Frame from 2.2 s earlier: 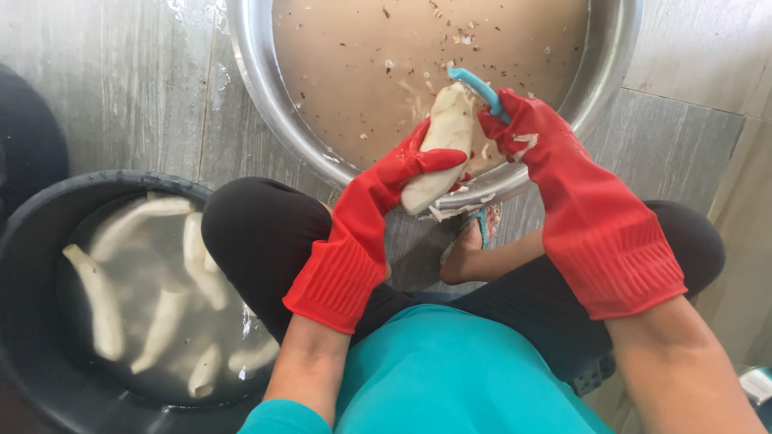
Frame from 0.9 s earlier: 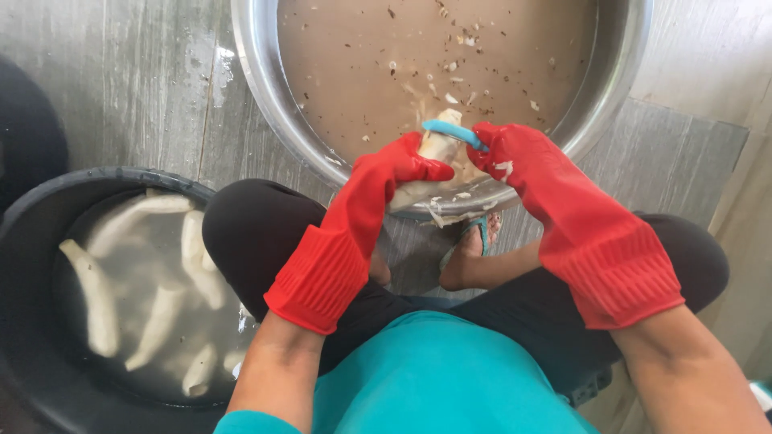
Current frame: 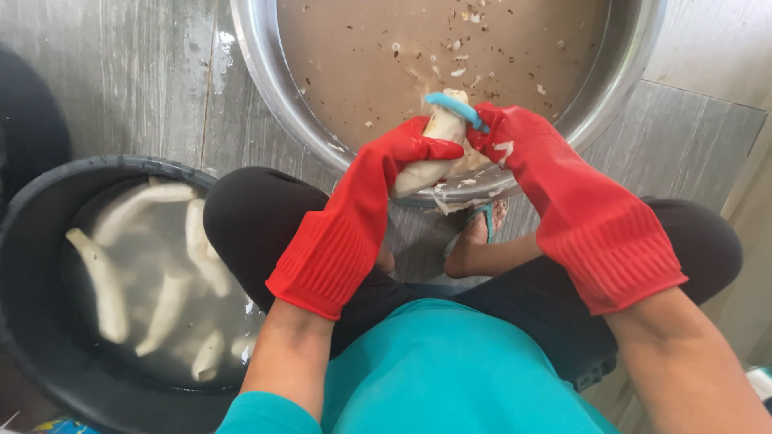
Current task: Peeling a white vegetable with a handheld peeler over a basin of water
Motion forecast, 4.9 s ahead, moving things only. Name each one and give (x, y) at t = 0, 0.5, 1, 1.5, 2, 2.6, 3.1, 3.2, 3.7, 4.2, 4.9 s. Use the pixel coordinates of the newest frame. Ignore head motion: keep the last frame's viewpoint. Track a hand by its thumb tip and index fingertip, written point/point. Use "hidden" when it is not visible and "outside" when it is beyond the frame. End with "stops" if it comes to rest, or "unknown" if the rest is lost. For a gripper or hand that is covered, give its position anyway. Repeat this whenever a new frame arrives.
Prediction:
white root vegetable: (438, 137) (437, 139) (427, 147) (428, 149) (426, 147) (433, 158) (417, 128) (416, 129) (425, 134) (427, 148) (436, 159)
blue handheld peeler: (460, 108) (477, 82) (467, 106) (474, 92) (472, 78) (472, 83) (440, 122) (437, 118) (460, 91) (462, 96) (474, 88)
left hand: (466, 147)/(457, 140) (461, 160)/(452, 139) (451, 130)/(449, 129) (452, 133)/(451, 129) (450, 119)/(450, 106) (450, 121)/(463, 129) (400, 84)/(417, 81) (401, 81)/(419, 80) (426, 100)/(446, 91) (419, 96)/(454, 116) (436, 119)/(461, 129)
right hand: (470, 132)/(480, 129) (491, 117)/(498, 111) (472, 130)/(483, 125) (479, 128)/(485, 125) (476, 113)/(482, 117) (473, 117)/(480, 128) (445, 137)/(456, 132) (444, 138)/(452, 130) (453, 123)/(464, 128) (459, 134)/(462, 135) (478, 118)/(482, 132)

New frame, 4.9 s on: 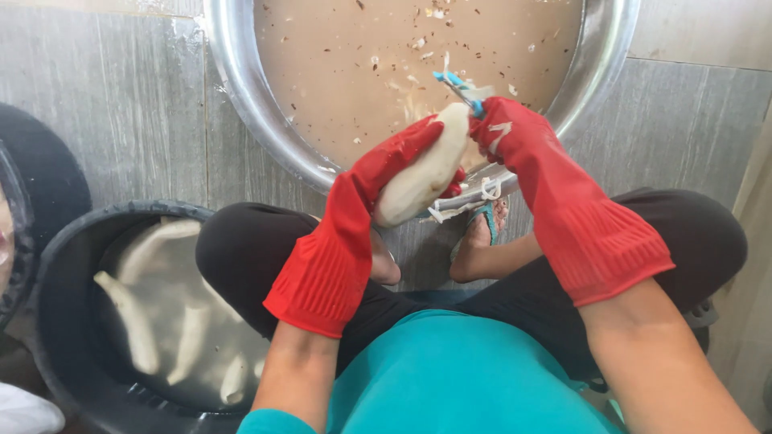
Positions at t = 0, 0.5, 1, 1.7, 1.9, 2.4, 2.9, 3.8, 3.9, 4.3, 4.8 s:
white root vegetable: (428, 168) (422, 148) (423, 155) (418, 157) (420, 159) (413, 148) (413, 147) (420, 146) (418, 152) (422, 150) (411, 147)
blue handheld peeler: (463, 93) (438, 126) (446, 118) (445, 103) (461, 94) (445, 117) (449, 110) (438, 121) (434, 131) (445, 111) (432, 140)
left hand: (422, 129)/(451, 135) (413, 106)/(431, 118) (409, 111)/(442, 123) (400, 107)/(443, 134) (403, 114)/(446, 137) (391, 107)/(422, 121) (402, 113)/(432, 124) (400, 105)/(430, 117) (395, 108)/(425, 117) (408, 103)/(434, 112) (395, 103)/(424, 121)
right hand: (470, 122)/(476, 134) (440, 136)/(458, 136) (453, 144)/(466, 144) (454, 131)/(464, 134) (462, 128)/(467, 142) (445, 142)/(458, 141) (443, 139)/(457, 140) (446, 145)/(455, 144) (445, 153)/(452, 152) (457, 145)/(455, 145) (439, 165)/(450, 159)

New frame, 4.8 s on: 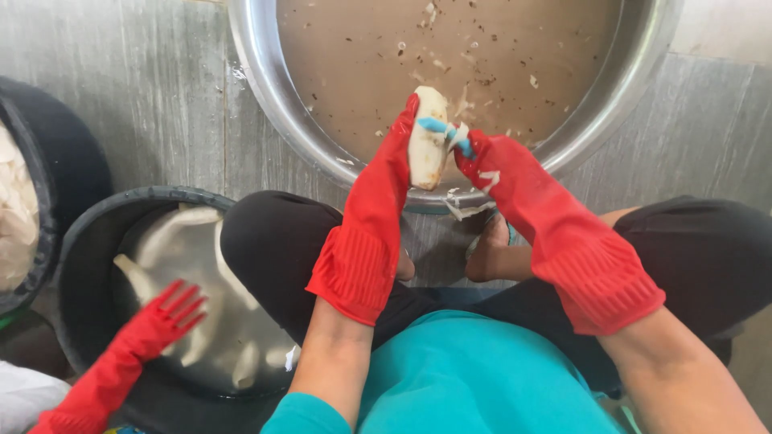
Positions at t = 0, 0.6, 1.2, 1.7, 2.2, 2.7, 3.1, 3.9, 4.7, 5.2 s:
white root vegetable: (427, 140) (435, 147) (427, 145) (428, 131) (426, 128) (426, 125) (433, 136) (429, 142) (429, 144) (436, 154)
blue handheld peeler: (449, 133) (452, 133) (450, 123) (438, 147) (444, 149) (449, 142) (455, 117) (452, 118) (442, 156) (468, 123)
left hand: (411, 94)/(441, 112) (417, 99)/(440, 111) (429, 93)/(445, 116) (383, 178)/(421, 181) (406, 104)/(434, 116) (404, 94)/(433, 92) (404, 100)/(438, 102) (403, 100)/(428, 110) (419, 110)/(440, 115) (425, 117)/(444, 119)
right hand: (455, 158)/(466, 152) (456, 153)/(470, 154) (456, 146)/(463, 155) (448, 165)/(455, 164) (458, 170)/(464, 164) (459, 160)/(466, 160) (461, 144)/(472, 143) (459, 155)/(462, 151) (457, 178)/(461, 175) (464, 148)/(478, 151)

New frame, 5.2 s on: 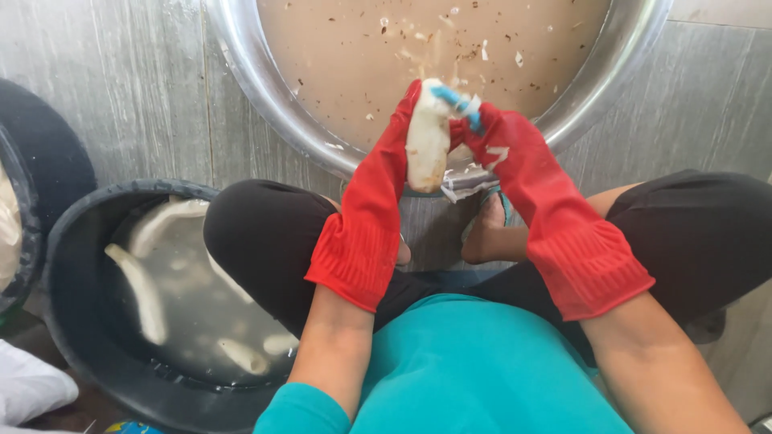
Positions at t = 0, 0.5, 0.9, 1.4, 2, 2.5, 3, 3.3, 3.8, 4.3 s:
white root vegetable: (428, 136) (434, 142) (428, 138) (436, 137) (438, 137) (430, 129) (434, 121) (412, 121) (419, 114) (425, 122)
blue handheld peeler: (460, 104) (470, 97) (438, 129) (487, 75) (484, 81) (463, 105) (490, 65) (481, 99) (483, 48) (445, 96)
left hand: (416, 98)/(436, 100) (425, 109)/(443, 109) (411, 93)/(431, 105) (423, 92)/(448, 107) (419, 91)/(454, 118) (423, 84)/(457, 105) (418, 84)/(451, 106) (399, 93)/(417, 106) (400, 82)/(429, 99) (407, 85)/(440, 90)
right hand: (456, 130)/(471, 132) (467, 126)/(480, 124) (448, 150)/(460, 145) (469, 107)/(477, 109) (481, 109)/(489, 112) (464, 130)/(476, 132) (484, 94)/(495, 94) (473, 100)/(487, 90) (475, 79)/(478, 77) (447, 121)/(452, 116)

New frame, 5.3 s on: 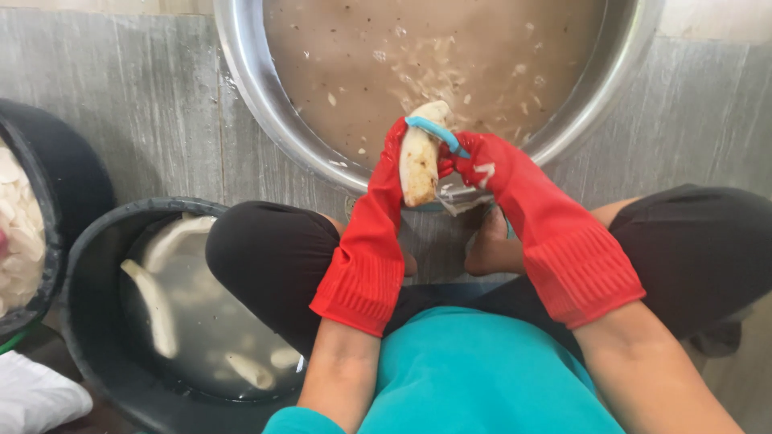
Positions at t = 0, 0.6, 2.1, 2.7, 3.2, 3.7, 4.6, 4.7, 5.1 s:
white root vegetable: (420, 153) (424, 151) (430, 161) (422, 152) (420, 139) (400, 108) (432, 140) stops
blue handheld peeler: (440, 133) (463, 102) (473, 103) (447, 134) (438, 151) (470, 112) (476, 95) (468, 108) (452, 137)
left hand: (395, 118)/(427, 124) (407, 124)/(430, 129) (412, 135)/(451, 144) (401, 122)/(439, 132) (391, 110)/(421, 115) (396, 108)/(394, 87) (449, 164)/(431, 148) (451, 158)/(429, 143) (453, 156)/(429, 146)
right hand: (447, 157)/(444, 157) (462, 136)/(460, 138) (465, 136)/(464, 137) (456, 165)/(453, 161) (449, 173)/(448, 170) (461, 124)/(451, 126) (478, 132)/(484, 123) (487, 148)/(485, 142) (473, 174)/(469, 172)

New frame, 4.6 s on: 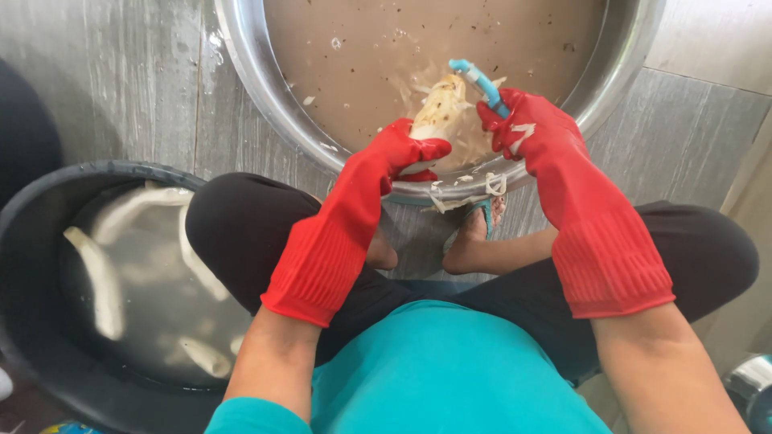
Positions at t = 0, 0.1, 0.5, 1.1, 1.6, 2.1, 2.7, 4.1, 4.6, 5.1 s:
white root vegetable: (434, 124) (432, 124) (431, 121) (437, 134) (438, 138) (428, 137) (440, 147) (430, 153) stops
blue handheld peeler: (482, 84) (472, 97) (452, 125) (471, 104) (441, 141) (432, 161) (441, 152) (470, 123) (458, 121) (460, 127)
left hand: (450, 149)/(431, 133) (452, 145)/(428, 129) (452, 144)/(426, 133) (445, 160)/(419, 146) (450, 165)/(420, 144) (441, 168)/(418, 163) (440, 188)/(415, 173) (428, 181)/(412, 161) (428, 185)/(413, 166) (429, 176)/(414, 159)
right hand: (481, 121)/(486, 114) (487, 139)/(484, 133) (468, 164)/(464, 162) (473, 134)/(479, 142) (452, 164)/(456, 173) (436, 183)/(443, 200) (450, 168)/(458, 185) (478, 145)/(480, 167) (467, 150)/(467, 167) (461, 151)/(460, 163)

